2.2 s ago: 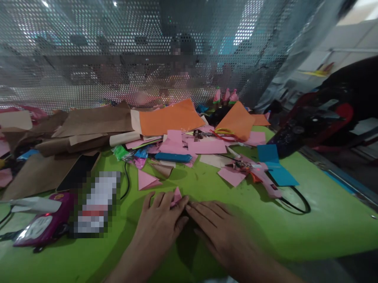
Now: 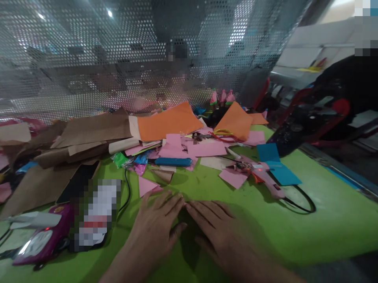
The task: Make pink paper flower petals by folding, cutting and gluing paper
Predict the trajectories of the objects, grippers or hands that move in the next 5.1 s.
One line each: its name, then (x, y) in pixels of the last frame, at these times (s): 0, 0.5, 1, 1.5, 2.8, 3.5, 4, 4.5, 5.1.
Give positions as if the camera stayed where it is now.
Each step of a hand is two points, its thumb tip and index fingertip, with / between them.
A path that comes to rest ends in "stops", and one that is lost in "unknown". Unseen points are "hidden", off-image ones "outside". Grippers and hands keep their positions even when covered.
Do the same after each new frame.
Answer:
folded pink paper petal: (183, 203) (180, 200) (182, 199) (186, 198) (189, 197) (188, 196) (189, 195) (188, 198) (189, 198)
left hand: (185, 220)/(187, 201) (172, 217)/(180, 195) (178, 224)/(185, 200) (185, 215)/(187, 196) (189, 210)/(188, 191) (189, 210)/(189, 190) (189, 207)/(189, 187) (188, 217)/(187, 195) (179, 207)/(185, 185)
right hand: (195, 230)/(185, 208) (192, 226)/(186, 204) (192, 225)/(186, 202) (197, 225)/(189, 200) (193, 224)/(191, 199) (193, 224)/(192, 198) (194, 220)/(192, 195) (193, 228)/(189, 201) (205, 207)/(197, 194)

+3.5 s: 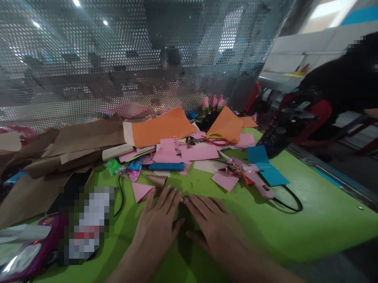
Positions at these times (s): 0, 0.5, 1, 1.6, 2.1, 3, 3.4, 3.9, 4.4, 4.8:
folded pink paper petal: (181, 200) (182, 199) (181, 202) (182, 202) (179, 205) (143, 170) (150, 170) stops
folded pink paper petal: (140, 191) (140, 191) (140, 191) (140, 191) (140, 191) (140, 191) (143, 195) (163, 202) (183, 214) (196, 204)
thin wooden stick: hidden hidden hidden hidden (189, 208) (186, 213) (187, 215) (199, 212) (199, 210) (218, 202)
left hand: (183, 214)/(182, 194) (182, 211)/(183, 191) (181, 221)/(180, 199) (172, 211)/(178, 190) (175, 203)/(180, 195) (130, 184)/(139, 178) (133, 193)/(140, 192) (164, 207)/(164, 198) (188, 212)/(176, 197) (186, 212)/(188, 203)
right hand: (186, 228)/(185, 202) (187, 224)/(185, 199) (186, 232)/(183, 205) (198, 211)/(190, 198) (201, 211)/(194, 212) (204, 209)/(197, 212) (204, 209)/(199, 212) (205, 209)/(198, 208) (204, 213)/(193, 203) (206, 204)/(206, 207)

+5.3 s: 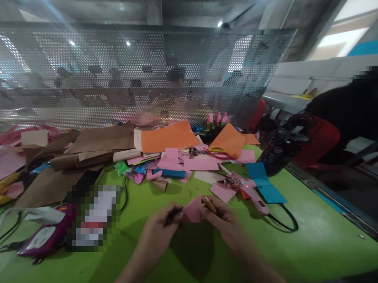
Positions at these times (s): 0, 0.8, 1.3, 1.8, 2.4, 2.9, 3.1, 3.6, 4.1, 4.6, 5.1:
folded pink paper petal: (194, 210) (176, 209) (176, 211) (176, 215) (180, 208) (177, 216) (176, 217) (176, 217) (182, 207) (176, 215) (178, 220)
thin wooden stick: (210, 205) (198, 234) (209, 223) (202, 221) (199, 234) (185, 262) (190, 265) (197, 264) (198, 228) (191, 243) (181, 215)
left hand: (182, 215)/(186, 218) (158, 220)/(163, 206) (159, 226)/(166, 204) (172, 206)/(174, 204) (169, 210)/(165, 190) (167, 222)/(176, 217) (163, 224)/(173, 221) (164, 218)/(175, 216) (170, 209)/(180, 197) (171, 226)/(177, 224) (167, 233)/(177, 229)
right hand: (201, 208)/(201, 211) (194, 222)/(188, 218) (197, 221)/(194, 216) (197, 222)/(194, 219) (202, 217)/(196, 215) (200, 227)/(185, 228) (191, 229)/(183, 229) (193, 226)/(179, 225) (203, 221)/(194, 217) (189, 230)/(184, 230) (194, 215)/(190, 218)

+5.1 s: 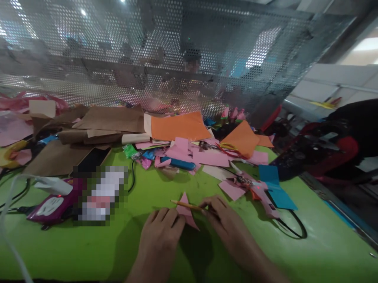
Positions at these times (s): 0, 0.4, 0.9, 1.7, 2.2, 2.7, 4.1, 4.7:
thin wooden stick: (190, 207) (193, 217) (194, 222) (194, 221) (194, 220) (195, 220) hidden hidden
left hand: (173, 221)/(184, 220) (177, 222)/(184, 220) (176, 221)/(186, 215) (178, 220)/(187, 218) (182, 220)/(190, 220) (179, 221)/(190, 221) (176, 227)/(191, 221) (178, 225)/(191, 218)
right hand: (204, 209)/(200, 211) (198, 221)/(194, 222) (200, 224)/(194, 226) (200, 220)/(196, 223) (202, 222)/(196, 223) (204, 222)/(198, 225) (203, 223)/(200, 226) (202, 226)/(198, 224)

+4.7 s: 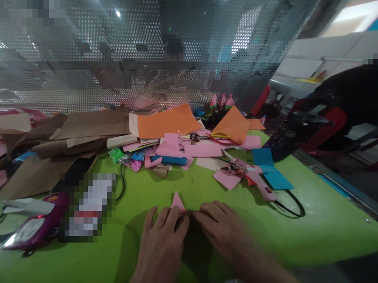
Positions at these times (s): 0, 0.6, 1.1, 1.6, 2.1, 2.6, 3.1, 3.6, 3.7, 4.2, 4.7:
folded pink paper petal: (178, 203) (178, 202) (177, 201) (178, 203) (179, 199) (179, 197) (187, 203) (188, 197) (187, 197) (182, 196) (192, 196)
left hand: (175, 224)/(188, 215) (174, 221)/(186, 206) (178, 218)/(188, 203) (170, 233)/(180, 213) (181, 233)/(186, 207) (182, 222)/(186, 202) (184, 218)/(187, 197) (187, 212)/(191, 191) (187, 210)/(190, 189) (172, 214)/(182, 194) (179, 211)/(188, 193)
right hand: (200, 220)/(195, 220) (201, 224)/(187, 212) (201, 226)/(184, 212) (201, 223)/(187, 213) (200, 221)/(187, 209) (202, 220)/(187, 205) (201, 223)/(190, 205) (195, 221)/(187, 199) (194, 219)/(188, 198) (192, 213)/(188, 197) (201, 212)/(194, 193)

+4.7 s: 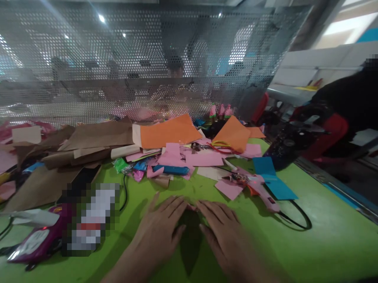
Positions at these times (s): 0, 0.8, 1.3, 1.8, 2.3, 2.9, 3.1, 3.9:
left hand: (180, 223)/(189, 203) (186, 231)/(190, 203) (188, 241)/(189, 205) (189, 246)/(189, 206) (191, 245)/(190, 205) (194, 237)/(191, 200) (191, 242)/(189, 204) (180, 207)/(188, 203)
right hand: (203, 223)/(195, 203) (197, 231)/(191, 208) (193, 235)/(191, 210) (194, 236)/(190, 210) (196, 231)/(190, 209) (198, 224)/(192, 205) (198, 229)/(190, 208) (205, 220)/(206, 221)

